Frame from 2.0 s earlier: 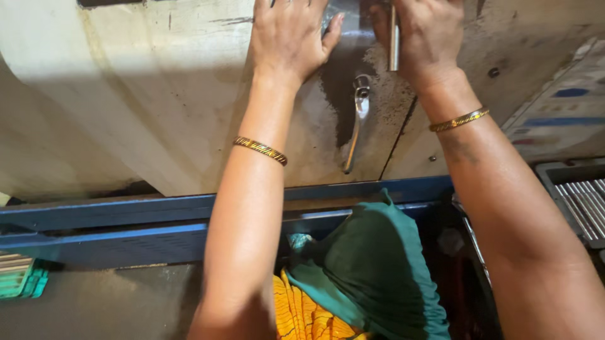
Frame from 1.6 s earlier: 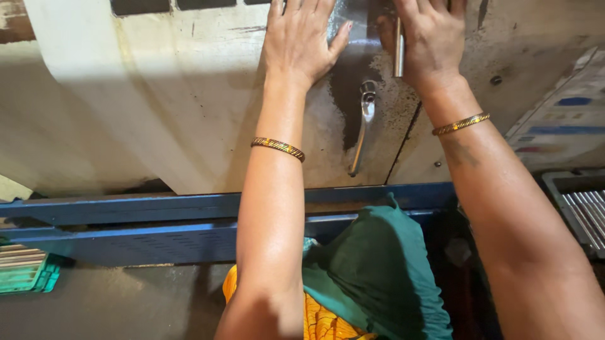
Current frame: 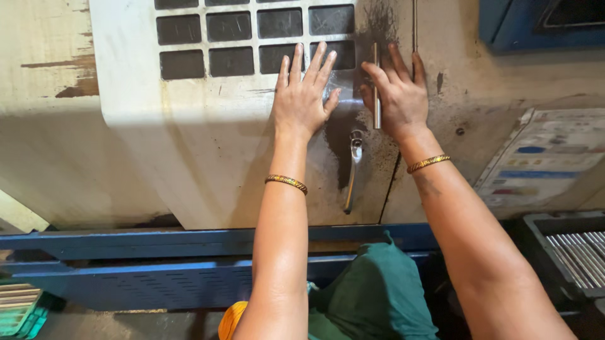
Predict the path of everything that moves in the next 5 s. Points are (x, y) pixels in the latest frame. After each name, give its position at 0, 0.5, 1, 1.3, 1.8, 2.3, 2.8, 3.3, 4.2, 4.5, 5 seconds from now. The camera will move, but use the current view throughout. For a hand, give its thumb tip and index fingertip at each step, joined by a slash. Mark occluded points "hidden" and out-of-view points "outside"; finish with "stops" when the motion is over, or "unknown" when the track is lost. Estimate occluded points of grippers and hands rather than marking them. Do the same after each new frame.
sliding machine door with grid window: (256, 77) (256, 77) (256, 77) (256, 77) (256, 77) (256, 77) (256, 77) (239, 58) (158, 67) (151, 66) (142, 59)
steel rod: (376, 86) (377, 87) (377, 86) (378, 86) (379, 89) (386, 101) (381, 103) (355, 105) (389, 82) (356, 83) (331, 98)
steel rod with machined end: hidden hidden hidden hidden hidden hidden hidden hidden (313, 78) (313, 78) (308, 92)
left hand: (338, 89)/(332, 51) (337, 91)/(332, 52) (338, 90)/(333, 51) (337, 90)/(333, 51) (339, 94)/(328, 60) (365, 136)/(362, 88) (372, 150)/(365, 91) (345, 139)/(337, 94) (249, 144)/(251, 104) (243, 140)/(245, 104) (245, 141)/(250, 105)
right hand: (365, 85)/(366, 64) (359, 88)/(368, 59) (363, 84)/(369, 59) (365, 83)/(370, 58) (366, 89)/(371, 61) (374, 98)/(375, 72) (375, 90)/(374, 72) (348, 93)/(348, 75) (374, 59)/(356, 52) (350, 78)/(344, 76) (324, 92)/(318, 86)

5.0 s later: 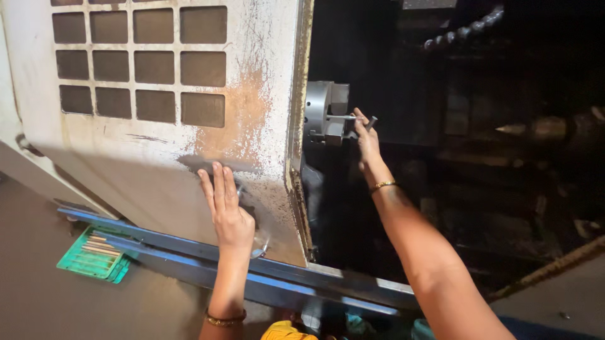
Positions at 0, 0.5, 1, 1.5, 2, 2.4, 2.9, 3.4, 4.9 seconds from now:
steel rod: (370, 125) (388, 112) (361, 114) (350, 112) (341, 116) (346, 116) (348, 116) (346, 117) (323, 137)
steel rod with machined end: (342, 117) (378, 129) (371, 126) (363, 122) (347, 127) (348, 129) (347, 131) (342, 132) (378, 213)
left hand: (230, 200)/(228, 167) (226, 200)/(224, 165) (223, 198)/(221, 168) (222, 199)/(219, 166) (222, 201)/(220, 168) (221, 199)/(218, 168) (219, 201)/(217, 169) (219, 203)/(216, 171) (344, 224)/(342, 203)
right hand: (359, 118)/(355, 110) (418, 106)/(388, 111) (376, 97)/(357, 114) (353, 120)/(379, 114) (328, 127)/(366, 110) (329, 133)/(367, 111) (328, 136)/(365, 112) (325, 136)/(364, 112) (388, 223)/(382, 202)

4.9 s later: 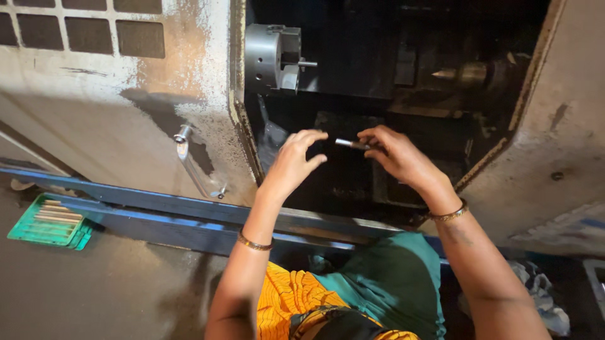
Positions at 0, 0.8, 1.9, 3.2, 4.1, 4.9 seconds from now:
sliding machine door with grid window: (68, 57) (83, 62) (252, 81) (373, 137) stops
steel rod with machined end: (357, 145) (462, 82) hidden (439, 230) (442, 233) (480, 248)
left hand: (325, 157)/(324, 137) (210, 153)/(171, 128) (373, 191)/(354, 152) (440, 235)/(442, 214) (446, 228)/(445, 225) (485, 242)/(485, 240)
right hand: (365, 155)/(360, 135) (472, 97)/(470, 73) unknown

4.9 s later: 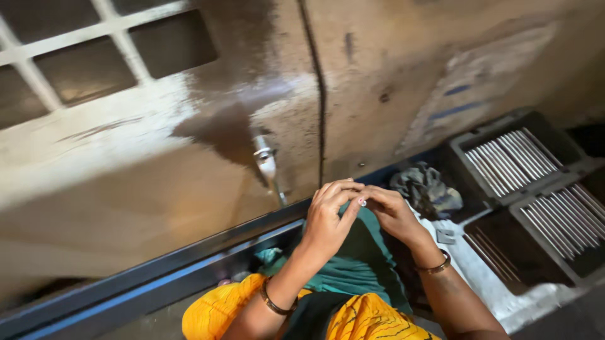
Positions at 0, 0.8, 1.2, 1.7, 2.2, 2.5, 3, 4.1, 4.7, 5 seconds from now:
steel rod with machined end: (362, 201) (497, 159) (527, 140) (531, 150) hidden hidden hidden hidden hidden hidden
crumpled grey rag: (425, 190) (425, 190) (425, 190) (425, 190) (425, 190) (417, 185) (412, 182) (406, 179) (421, 191) (421, 191)
left hand: (361, 201)/(361, 197) (472, 180)/(485, 155) (478, 190)/(483, 175) (481, 190)/(486, 173) (418, 190)/(436, 167) (400, 189)/(409, 165) (404, 194)/(417, 179) (395, 206)/(403, 202) (459, 235)/(491, 232) (505, 256)/(529, 231)
right hand: (365, 204)/(359, 198) (502, 167)/(499, 153) (527, 149)/(526, 137) (537, 159)/(532, 155) (471, 166)/(480, 142) (408, 203)/(413, 174) (410, 185)/(412, 189) (404, 202)/(411, 184) (515, 224)/(521, 211) (537, 225)/(574, 222)

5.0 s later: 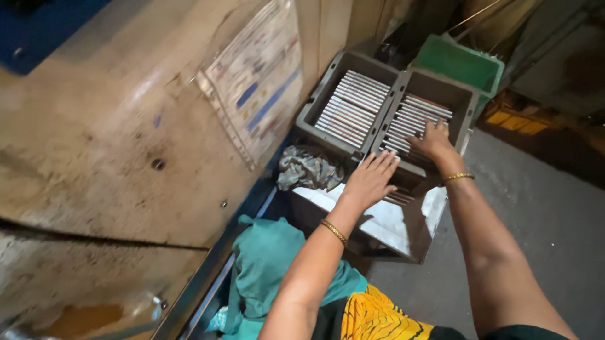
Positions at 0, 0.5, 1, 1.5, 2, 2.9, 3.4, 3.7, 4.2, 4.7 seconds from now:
bunch of steel rods: hidden hidden hidden hidden (418, 137) (418, 135) (411, 136) (411, 134) (420, 123) (395, 143)
left hand: (393, 189)/(397, 157) (401, 186)/(396, 158) (400, 185)/(395, 156) (400, 184)/(395, 157) (400, 185)/(395, 158) (401, 183)/(394, 156) (398, 183)/(392, 156) (399, 183)/(393, 156) (396, 184)/(393, 156) (344, 166)/(356, 156)
right hand: (406, 138)/(428, 117) (408, 119)/(430, 105) (397, 125)/(400, 113) (391, 149)/(400, 119) (390, 145)/(398, 117) (388, 137)/(402, 114) (390, 130)/(398, 114) (393, 129)/(400, 114) (447, 91)/(466, 90) (421, 107)/(422, 107)

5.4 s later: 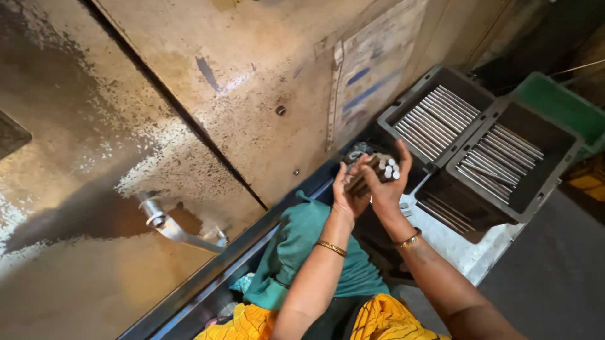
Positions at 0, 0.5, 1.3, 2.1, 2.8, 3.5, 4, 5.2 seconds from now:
bunch of steel rods: (376, 174) (373, 181) (421, 213) (435, 208) (444, 223) stops
steel rod: hidden hidden hidden hidden hidden (409, 219) (390, 210) (237, 246)
left hand: (340, 163)/(367, 155) (355, 164)/(375, 159) (396, 205)/(399, 205) (408, 204)/(407, 206) (399, 207)/(395, 198) (388, 210)/(389, 206) (385, 199)/(391, 193) (203, 303)/(213, 288)
right hand: (364, 168)/(394, 144) (349, 182)/(360, 172) (412, 220)/(419, 208) (426, 222)/(437, 199) (409, 229)/(403, 212) (411, 221)/(411, 209) (391, 214)/(394, 194) (251, 215)/(251, 180)

